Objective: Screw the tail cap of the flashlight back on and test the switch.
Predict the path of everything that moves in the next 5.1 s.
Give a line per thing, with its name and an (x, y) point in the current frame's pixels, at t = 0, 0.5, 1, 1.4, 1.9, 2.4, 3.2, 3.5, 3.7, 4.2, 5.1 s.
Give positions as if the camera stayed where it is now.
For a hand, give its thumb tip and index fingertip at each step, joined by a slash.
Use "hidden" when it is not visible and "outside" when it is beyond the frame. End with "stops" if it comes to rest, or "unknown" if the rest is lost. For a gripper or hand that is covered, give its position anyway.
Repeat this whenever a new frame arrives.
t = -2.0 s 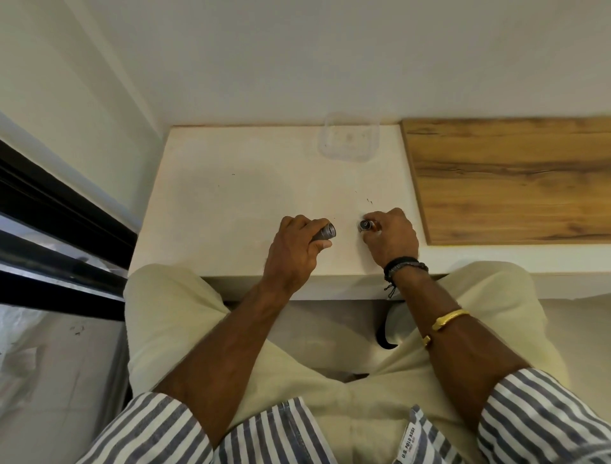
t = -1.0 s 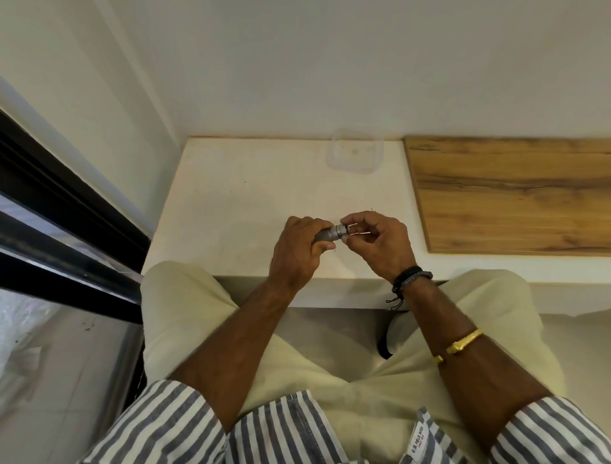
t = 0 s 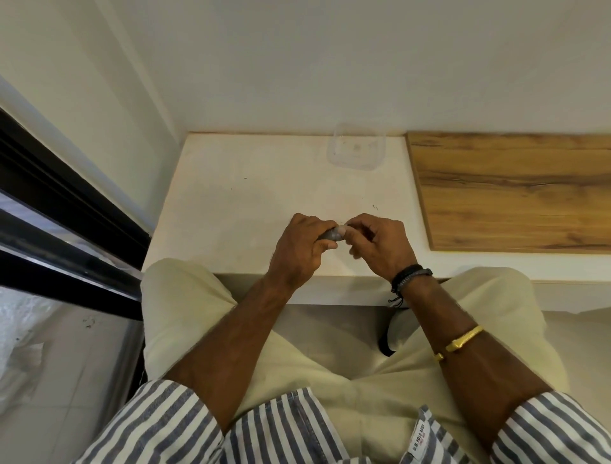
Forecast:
silver flashlight: (325, 234) (327, 237) (325, 237) (327, 236) (329, 238) (328, 238) (329, 237) (328, 235) (329, 236) (335, 229) (367, 227)
silver flashlight tail cap: (341, 232) (343, 234) (344, 234) (343, 233) (347, 238) (344, 236) (345, 236) (342, 232) (342, 233) (349, 217) (395, 220)
left hand: (331, 238)/(331, 226) (333, 239)/(333, 230) (332, 241)/(331, 231) (335, 241)/(333, 230) (337, 243)/(335, 230) (336, 242)/(334, 230) (335, 241)/(332, 230) (330, 239)/(333, 234) (331, 240)/(332, 237) (337, 235)/(327, 215) (264, 199)/(304, 209)
right hand: (341, 226)/(344, 229) (345, 226)/(345, 232) (344, 233)/(345, 226) (342, 227)/(346, 227) (348, 220)/(353, 252) (346, 225)/(351, 246) (345, 224)/(353, 253) (340, 232)/(344, 228) (340, 230)/(346, 233) (345, 222)/(345, 217) (392, 216)/(382, 213)

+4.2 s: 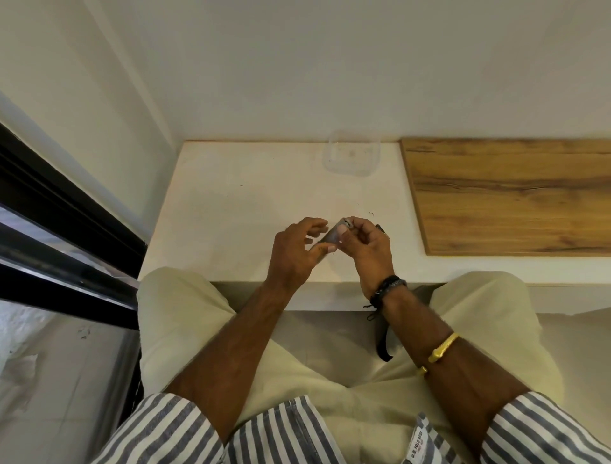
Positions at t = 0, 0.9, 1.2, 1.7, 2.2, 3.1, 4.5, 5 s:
silver flashlight: (332, 235) (364, 234) (367, 235) (367, 236) (368, 236) (360, 230) (350, 214) (360, 218)
silver flashlight tail cap: (346, 224) (391, 227) (394, 228) (395, 229) (395, 228) (384, 214) (375, 205) (387, 210)
left hand: (334, 242)/(324, 222) (261, 207)/(301, 216) (261, 205)/(301, 214) (260, 209)/(303, 215) (259, 208)/(304, 216) (261, 209)/(303, 216) (275, 222)/(279, 217) (278, 214)/(295, 218)
right hand: (341, 228)/(341, 223) (388, 222)/(378, 220) (390, 224)/(380, 220) (391, 225)/(382, 221) (391, 225)/(382, 221) (366, 218)/(370, 211) (357, 208)/(360, 200) (375, 207)/(371, 202)

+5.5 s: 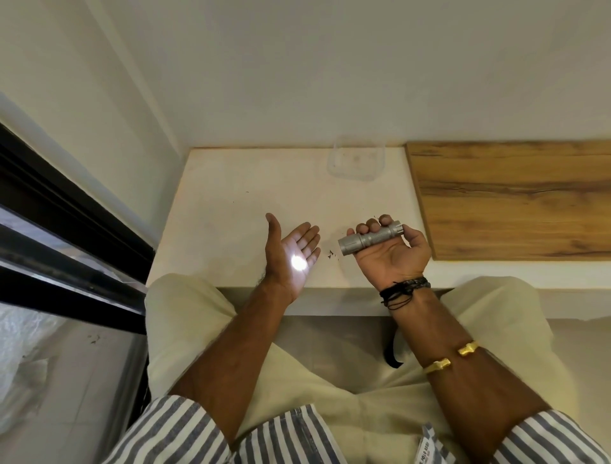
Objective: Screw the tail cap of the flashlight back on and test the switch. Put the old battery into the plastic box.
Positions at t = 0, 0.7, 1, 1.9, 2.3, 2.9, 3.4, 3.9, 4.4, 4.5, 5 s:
silver flashlight: (370, 238) (359, 241) (345, 233) (300, 158) (299, 140) (296, 135) stops
silver flashlight tail cap: (397, 228) (380, 225) (355, 219) (302, 145) (299, 127) (296, 122) stops
left hand: (276, 215)/(312, 225) (300, 219)/(308, 225) (320, 236)/(318, 224) (291, 169)/(296, 161) (293, 144)/(295, 140) (293, 139)/(291, 135) (286, 141)/(283, 136) (309, 185)/(311, 180) (368, 236)/(369, 217) (370, 241)/(376, 226) (362, 239)/(367, 237)
right hand: (397, 225)/(383, 222) (372, 227)/(366, 223) (341, 229)/(344, 215) (295, 156)/(303, 145) (295, 138)/(299, 126) (293, 140)/(297, 126) (301, 140)/(306, 126) (352, 173)/(352, 165) (384, 237)/(389, 230) (383, 239)/(387, 233) (380, 242)/(383, 238)

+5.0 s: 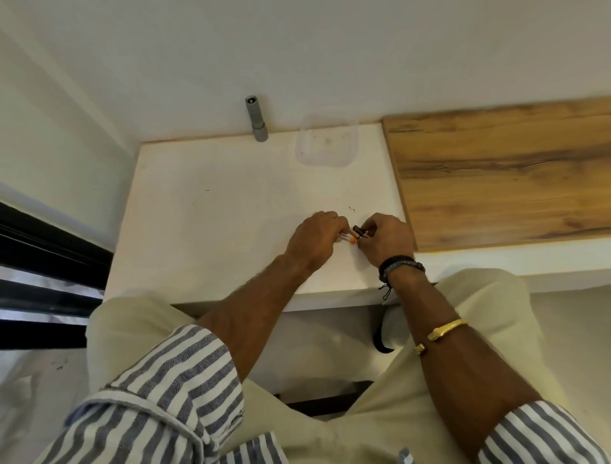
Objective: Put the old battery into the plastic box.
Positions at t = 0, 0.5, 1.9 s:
orange and white battery: (347, 237) (345, 227) (316, 151)
black and copper battery: (360, 232) (363, 224) (336, 128)
left hand: (338, 233)/(345, 230) (335, 224)/(341, 222) (298, 142)/(297, 138)
right hand: (359, 235)/(362, 230) (360, 225)/(358, 221) (363, 146)/(363, 134)

